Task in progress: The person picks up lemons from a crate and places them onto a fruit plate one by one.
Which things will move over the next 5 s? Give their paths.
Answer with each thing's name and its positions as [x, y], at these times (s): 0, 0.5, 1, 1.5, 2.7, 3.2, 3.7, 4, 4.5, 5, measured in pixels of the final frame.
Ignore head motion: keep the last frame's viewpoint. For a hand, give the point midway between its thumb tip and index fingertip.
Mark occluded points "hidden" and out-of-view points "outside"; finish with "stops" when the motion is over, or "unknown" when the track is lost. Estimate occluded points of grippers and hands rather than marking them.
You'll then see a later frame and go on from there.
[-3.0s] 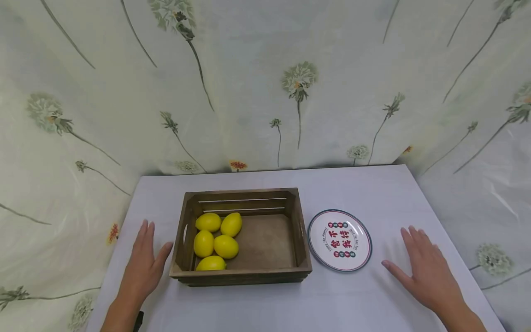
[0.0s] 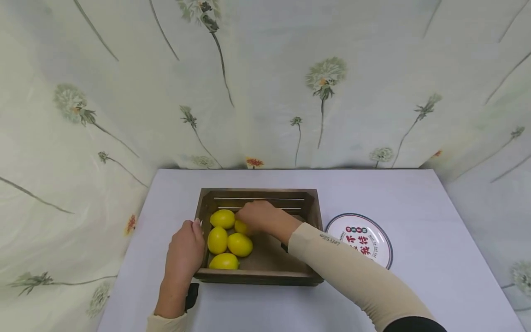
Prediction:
yellow lemon: [241, 225] [245, 226] [245, 226] [244, 227] [254, 224] [274, 226] [312, 235] [338, 237] [371, 246] [376, 257]
right hand: [254, 224] [255, 225] [255, 226] [255, 225] [262, 223] [280, 225] [316, 236] [339, 236] [372, 243] [378, 253]

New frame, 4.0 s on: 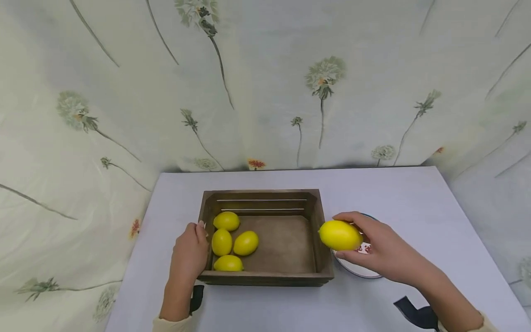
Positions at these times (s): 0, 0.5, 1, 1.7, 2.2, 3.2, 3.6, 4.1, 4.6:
yellow lemon: [340, 235] [375, 244] [380, 256] [377, 258] [379, 258] [373, 255] stops
right hand: [342, 235] [376, 241] [382, 252] [379, 252] [380, 245] [365, 224] [340, 212] [302, 196] [268, 207]

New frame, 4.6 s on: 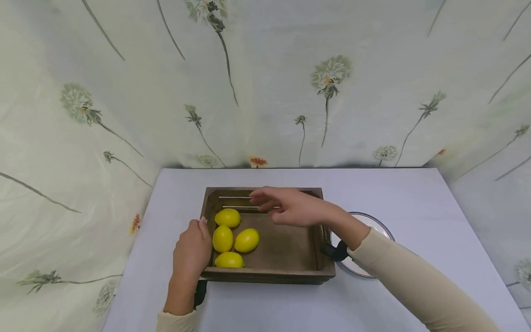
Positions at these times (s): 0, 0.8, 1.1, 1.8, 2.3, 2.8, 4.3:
right hand: [272, 205] [256, 227] [255, 230] [260, 236] [256, 240] [258, 238] [254, 232]

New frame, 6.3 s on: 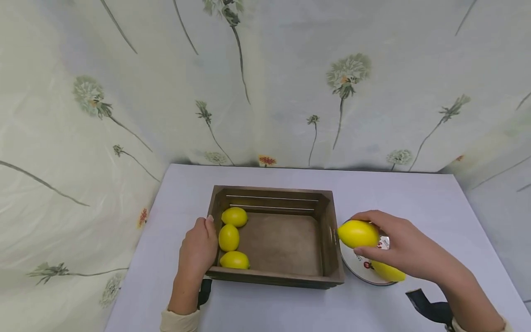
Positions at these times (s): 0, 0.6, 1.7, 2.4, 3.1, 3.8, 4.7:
yellow lemon: [358, 234] [361, 250] [360, 266] [361, 268] [370, 273] [371, 269] [368, 257]
right hand: [358, 235] [362, 250] [358, 266] [354, 267] [364, 272] [372, 274] [363, 230]

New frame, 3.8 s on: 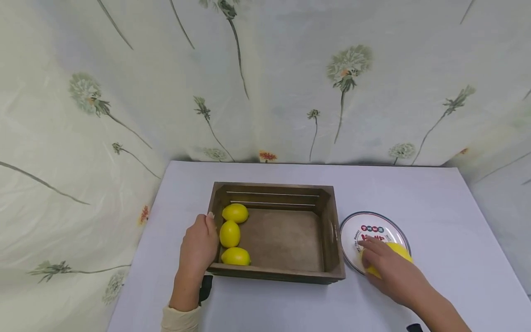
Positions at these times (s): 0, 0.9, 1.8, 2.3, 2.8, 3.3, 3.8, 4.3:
yellow lemon: [372, 267] [366, 257] stops
yellow lemon: [235, 213] [235, 213] [235, 213] [235, 213] [232, 215] [233, 219] [244, 225] [248, 229]
right hand: [373, 270] [364, 226] [289, 215] [249, 218] [243, 215] [247, 217] [252, 221] [258, 228]

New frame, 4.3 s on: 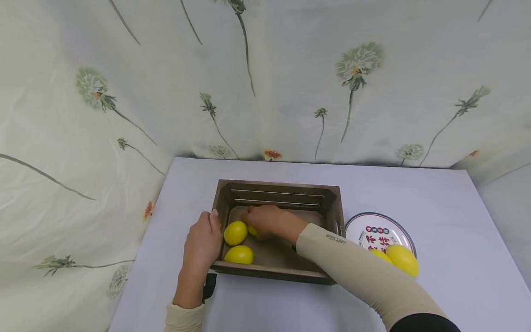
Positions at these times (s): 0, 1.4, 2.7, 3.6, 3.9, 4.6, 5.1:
yellow lemon: [252, 228] [272, 222] [361, 198] [394, 224] [396, 229] stops
right hand: [262, 227] [278, 226] [358, 198] [396, 215] [399, 221] [400, 226] [404, 225]

